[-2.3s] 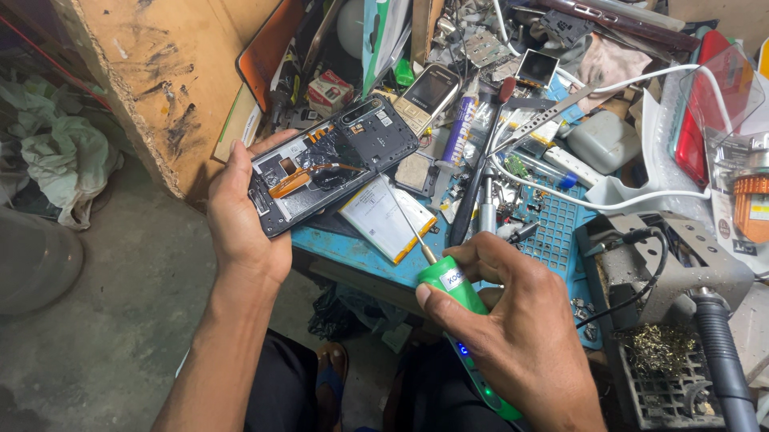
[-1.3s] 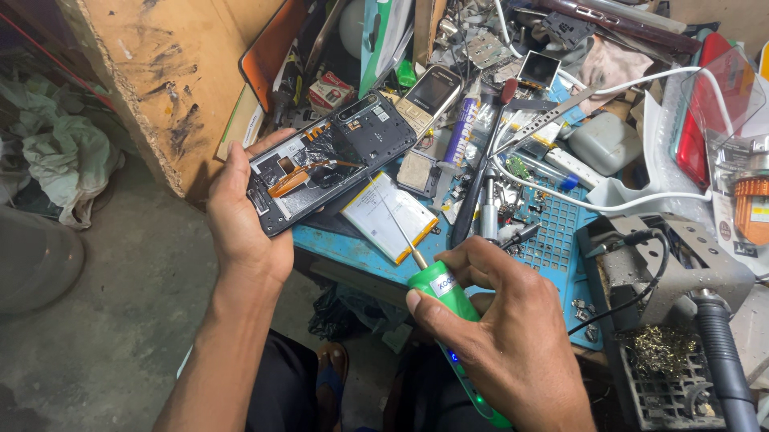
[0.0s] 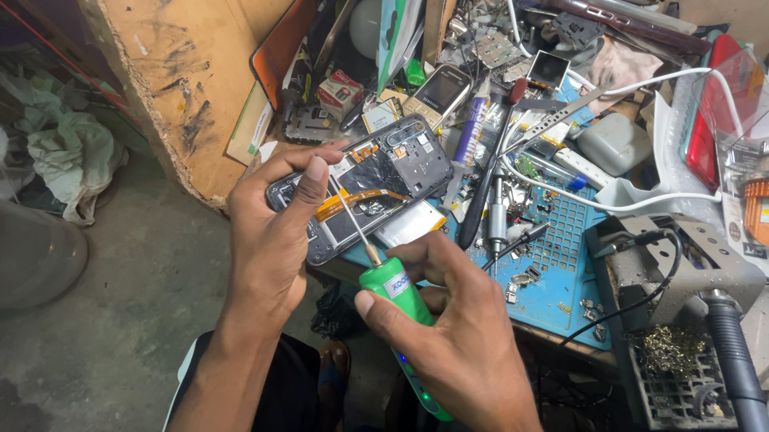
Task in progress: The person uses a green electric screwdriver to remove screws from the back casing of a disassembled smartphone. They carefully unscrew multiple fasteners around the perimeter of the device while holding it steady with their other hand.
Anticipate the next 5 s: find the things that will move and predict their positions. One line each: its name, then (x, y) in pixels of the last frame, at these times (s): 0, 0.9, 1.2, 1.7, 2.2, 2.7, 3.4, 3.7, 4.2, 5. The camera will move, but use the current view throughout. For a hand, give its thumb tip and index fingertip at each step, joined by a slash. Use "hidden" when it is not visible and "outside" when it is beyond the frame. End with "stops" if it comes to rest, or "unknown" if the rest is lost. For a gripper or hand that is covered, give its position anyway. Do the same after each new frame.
black disassembled smartphone: (363, 186) (324, 179) (343, 175) (438, 192) (433, 195) (364, 248) (394, 222) (394, 225) (417, 215) (378, 174)
green electric screwdriver: (396, 300) (396, 330) (442, 277) (473, 265) (492, 264) (453, 278) (523, 261) (526, 261) (540, 258) (410, 290)
left hand: (325, 163)/(337, 165) (254, 147)/(272, 176) (234, 144)/(264, 186) (329, 183)/(352, 213) (334, 169)/(329, 148) (332, 168)/(336, 139) (281, 149)/(302, 150) (285, 156)/(278, 149) (310, 162)/(352, 154) (296, 162)/(331, 138)
right hand: (361, 301)/(387, 265) (366, 338)/(388, 298) (421, 254)/(433, 226) (425, 248)/(470, 221) (441, 253)/(480, 213) (406, 295)/(419, 245) (475, 244)/(507, 211) (480, 241)/(513, 211) (496, 232)/(532, 211) (375, 282)/(395, 235)

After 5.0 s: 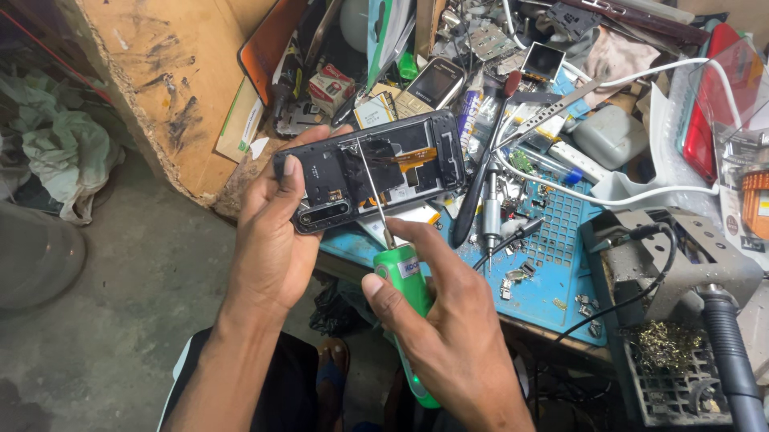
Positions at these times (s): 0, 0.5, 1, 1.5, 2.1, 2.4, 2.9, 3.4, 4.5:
green electric screwdriver: (405, 288) (399, 290) (381, 285) (367, 291) (362, 295) (360, 299) stops
left hand: (288, 159)/(324, 135) (268, 152)/(305, 121) (272, 155)/(308, 125) (272, 156)/(314, 127) (297, 166)/(310, 141) (290, 168)/(311, 139) (300, 183)/(314, 144) (305, 178)/(315, 141) (330, 188)/(319, 144)
right hand: (369, 279)/(389, 233) (364, 290)/(382, 229) (354, 285)/(373, 233) (344, 289)/(372, 248) (343, 294)/(372, 265) (332, 297)/(362, 259) (336, 298)/(367, 261) (334, 294)/(366, 260) (336, 296)/(361, 263)

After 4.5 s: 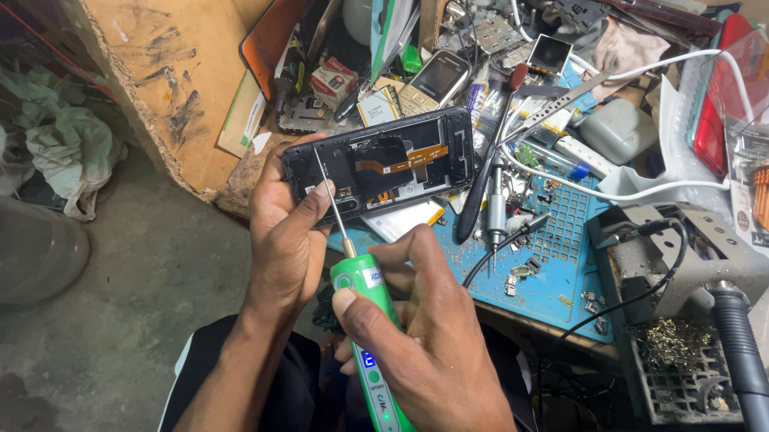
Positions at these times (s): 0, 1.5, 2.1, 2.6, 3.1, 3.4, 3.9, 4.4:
green electric screwdriver: (365, 299) (367, 303) (390, 293) (381, 298) (387, 296) (386, 297) (393, 295) (386, 300)
right hand: (338, 293)/(364, 259) (349, 299)/(368, 266) (373, 285)/(396, 256) (364, 297)/(390, 261) (366, 291)/(389, 259) (364, 292)/(389, 258) (368, 289)/(401, 256) (361, 291)/(394, 259)

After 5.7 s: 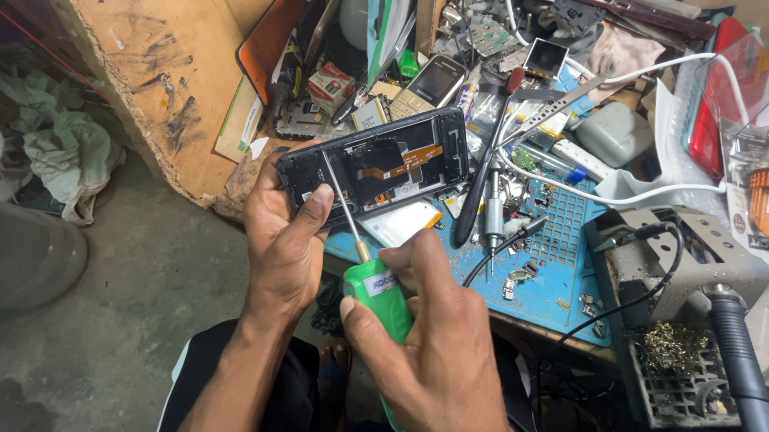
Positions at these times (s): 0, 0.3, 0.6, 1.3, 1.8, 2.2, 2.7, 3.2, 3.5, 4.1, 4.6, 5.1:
black disassembled smartphone: (374, 168) (374, 167) (374, 167) (375, 167) (375, 165) (374, 165) (373, 166) (373, 165) (372, 166) (372, 166) (357, 165) (357, 166)
green electric screwdriver: (380, 305) (377, 305) (377, 307) (382, 301) (377, 305) (392, 298) (401, 293) (407, 292) (397, 295) (380, 303) (437, 278) (419, 281)
left hand: (331, 187)/(317, 148) (332, 188)/(317, 148) (332, 188)/(317, 148) (331, 189)/(318, 150) (333, 188)/(320, 150) (332, 188)/(317, 149) (332, 191)/(318, 151) (333, 189)/(316, 149) (331, 189)/(316, 148) (329, 188)/(317, 148) (309, 178)/(298, 137) (309, 178)/(296, 137)
right hand: (353, 304)/(386, 263) (351, 303)/(384, 264) (349, 304)/(383, 261) (356, 299)/(393, 265) (349, 304)/(382, 270) (367, 291)/(402, 260) (378, 286)/(413, 261) (380, 282)/(414, 260) (370, 288)/(408, 257) (354, 302)/(388, 266) (409, 276)/(445, 244) (397, 271)/(421, 247)

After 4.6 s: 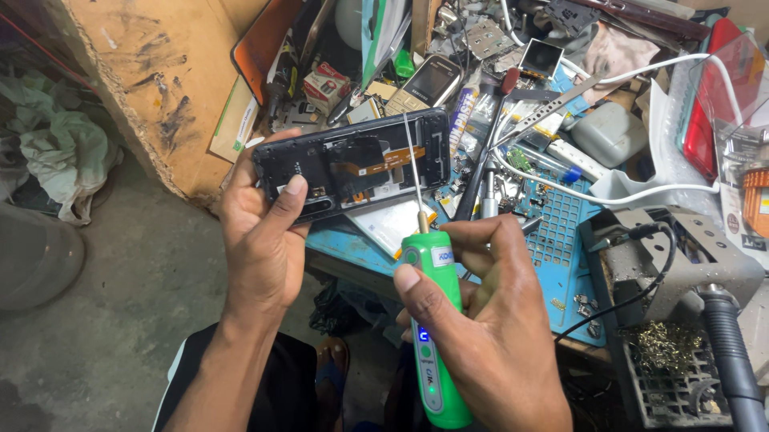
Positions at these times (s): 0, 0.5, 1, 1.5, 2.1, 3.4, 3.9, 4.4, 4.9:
green electric screwdriver: (433, 278) (416, 281) (405, 285) (409, 285) (420, 279) (439, 272) (440, 272) (450, 269) (452, 269)
right hand: (405, 277)/(441, 245) (393, 272)/(418, 247) (381, 279)/(405, 252) (382, 273)/(408, 249) (396, 267)/(425, 244) (420, 263)/(447, 241) (423, 265)/(447, 240) (427, 255)/(453, 232) (432, 259)/(458, 232)

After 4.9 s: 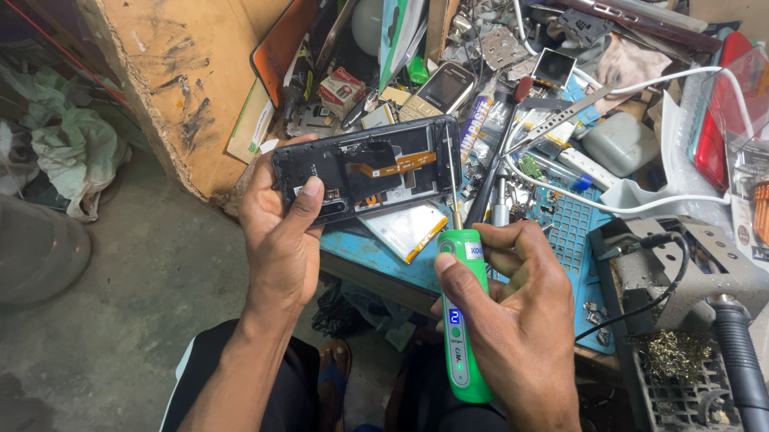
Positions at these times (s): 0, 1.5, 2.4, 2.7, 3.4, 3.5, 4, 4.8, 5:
green electric screwdriver: (463, 271) (465, 269) (465, 270) (468, 269) (469, 269) (459, 272) (443, 277) (427, 285) (422, 288)
right hand: (443, 261)/(469, 234) (446, 258)/(474, 230) (445, 259)/(474, 231) (447, 257)/(477, 232) (450, 257)/(477, 231) (442, 265)/(468, 236) (420, 264)/(445, 238) (405, 279)/(430, 252) (400, 285)/(428, 253)

